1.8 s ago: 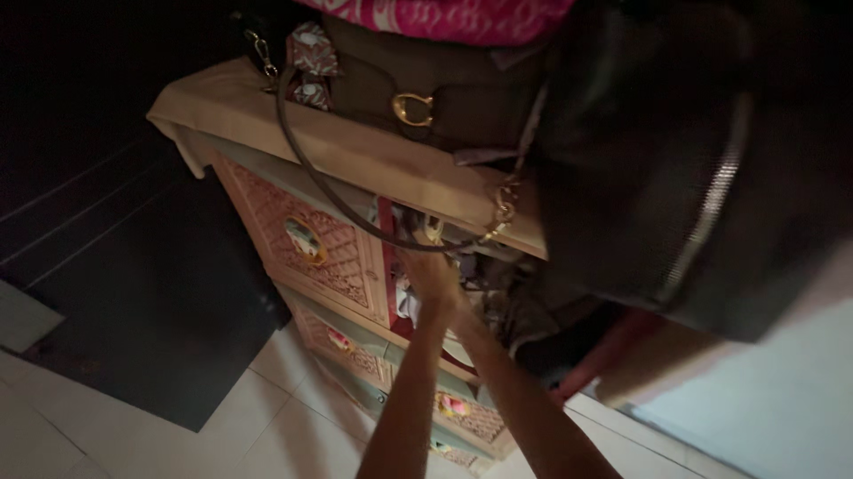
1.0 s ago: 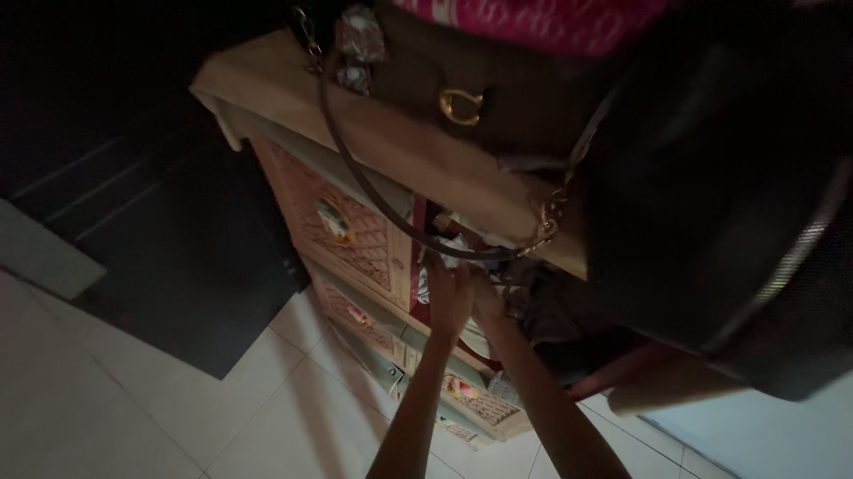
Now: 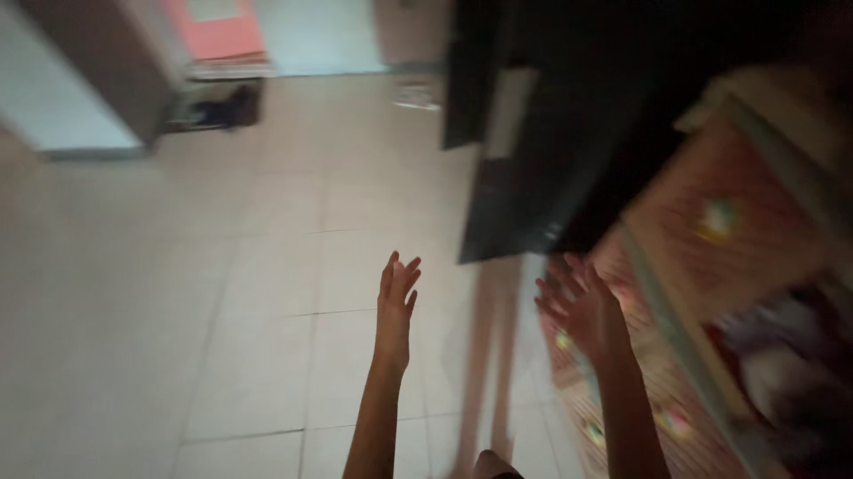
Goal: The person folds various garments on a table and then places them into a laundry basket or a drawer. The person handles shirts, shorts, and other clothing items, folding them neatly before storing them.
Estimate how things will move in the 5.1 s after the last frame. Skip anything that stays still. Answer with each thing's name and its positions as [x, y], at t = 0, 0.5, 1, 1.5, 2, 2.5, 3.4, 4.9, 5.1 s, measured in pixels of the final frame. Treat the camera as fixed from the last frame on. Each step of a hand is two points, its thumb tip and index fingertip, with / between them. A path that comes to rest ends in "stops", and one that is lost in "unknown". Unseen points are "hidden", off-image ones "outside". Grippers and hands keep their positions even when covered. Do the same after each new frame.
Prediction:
left hand: [396, 263]/[396, 253] [150, 273]/[162, 268] [5, 209]/[15, 222] outside outside outside outside outside outside
right hand: [592, 267]/[567, 255] [310, 204]/[303, 209] [133, 125]/[139, 142] outside/[1, 107] outside outside outside outside outside

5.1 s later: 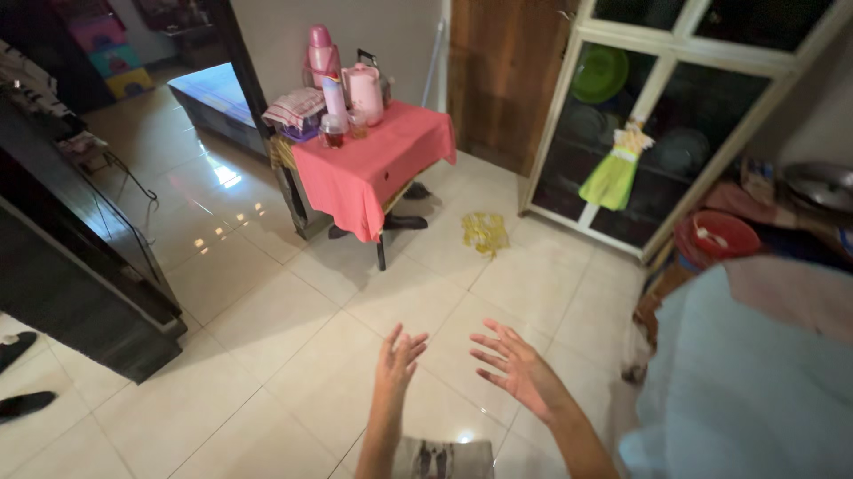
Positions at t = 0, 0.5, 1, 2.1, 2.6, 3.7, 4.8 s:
left hand: [401, 339]/[400, 326] [299, 242]/[297, 246] [173, 256]/[173, 272] outside outside unknown
right hand: [503, 330]/[485, 322] [374, 216]/[363, 222] [219, 187]/[212, 203] outside outside unknown

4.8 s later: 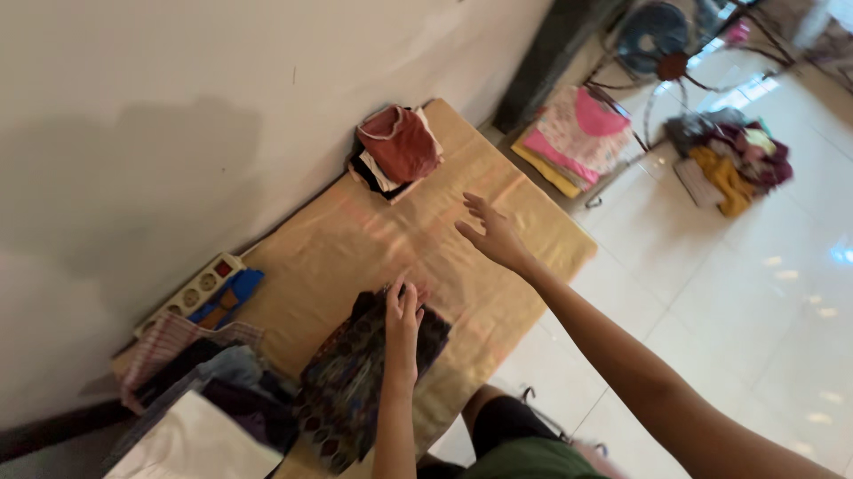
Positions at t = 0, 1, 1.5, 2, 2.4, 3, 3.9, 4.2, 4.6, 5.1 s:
stack of folded underwear with rust-red pair on top: [399, 145] [389, 132] [400, 139] [402, 114] [418, 192] [389, 440] outside outside outside outside
left hand: [409, 286]/[406, 275] [413, 213]/[406, 218] [410, 206]/[406, 212] [388, 196]/[409, 193] [368, 200]/[407, 177] outside/[332, 401] outside outside outside unknown
right hand: [459, 226]/[468, 195] [411, 145]/[414, 133] [410, 166]/[399, 146] [424, 129]/[423, 114] [455, 246]/[421, 200] [391, 318]/[369, 352] outside outside outside outside

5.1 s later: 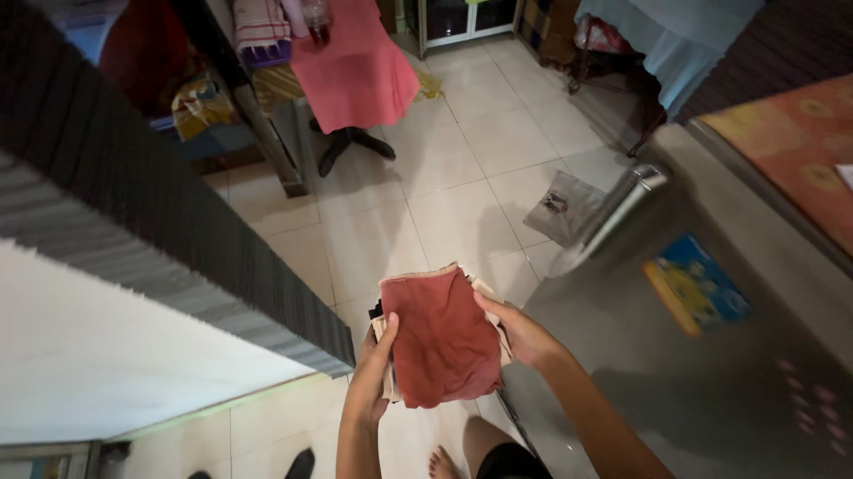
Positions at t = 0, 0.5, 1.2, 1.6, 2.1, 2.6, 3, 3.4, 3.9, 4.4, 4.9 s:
stack of folded underwear with rust-red pair on top: [441, 335] [416, 168] [475, 49] [553, 19] outside outside outside outside outside outside outside
left hand: [391, 315]/[401, 314] [382, 139]/[392, 153] [464, 16]/[468, 35] outside/[552, 8] outside outside outside outside outside outside outside
right hand: [479, 291]/[465, 288] [449, 131]/[430, 156] [511, 38]/[506, 50] [594, 11]/[583, 23] outside outside/[807, 1] outside outside outside outside outside

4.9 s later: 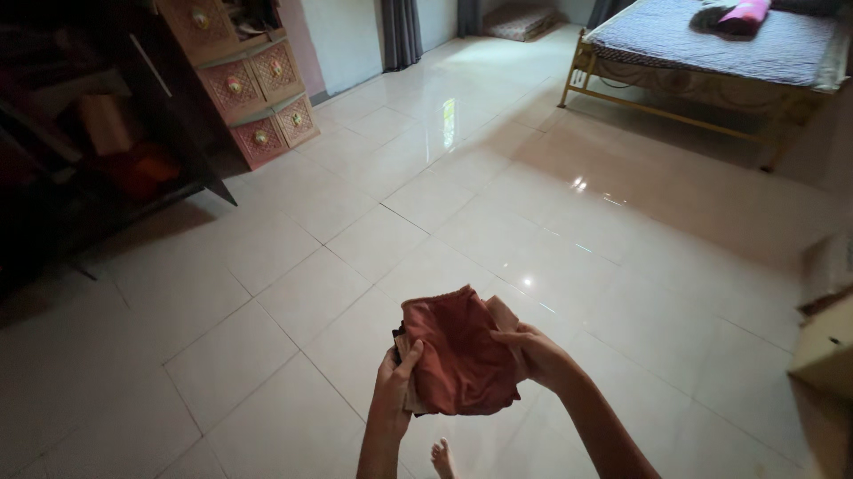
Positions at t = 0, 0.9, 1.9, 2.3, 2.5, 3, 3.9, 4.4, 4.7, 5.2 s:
stack of folded underwear with rust-red pair on top: [458, 354] [398, 117] [353, 35] [344, 16] [334, 13] outside [246, 15] hidden hidden hidden
left hand: [417, 342]/[419, 338] [374, 105]/[378, 115] [338, 22]/[341, 33] [330, 6]/[331, 15] [321, 4]/[323, 13] outside/[290, 3] outside [230, 5]/[229, 8] [230, 22]/[227, 24] outside/[232, 2]
right hand: [496, 330]/[489, 332] [416, 103]/[412, 110] [365, 30]/[365, 40] [352, 8]/[352, 19] [343, 6]/[342, 15] outside [250, 29]/[246, 33] [223, 22]/[217, 23] [223, 28]/[218, 30] [245, 9]/[241, 17]

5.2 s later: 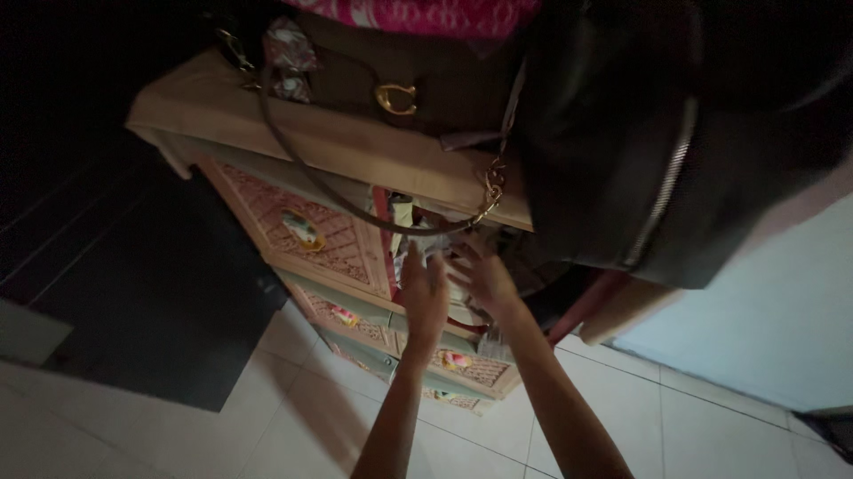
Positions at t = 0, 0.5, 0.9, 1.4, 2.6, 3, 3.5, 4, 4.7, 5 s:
left hand: [441, 259]/[414, 237] [255, 451]/[241, 413] outside unknown
right hand: [478, 242]/[461, 238] [453, 326]/[424, 305] outside outside unknown

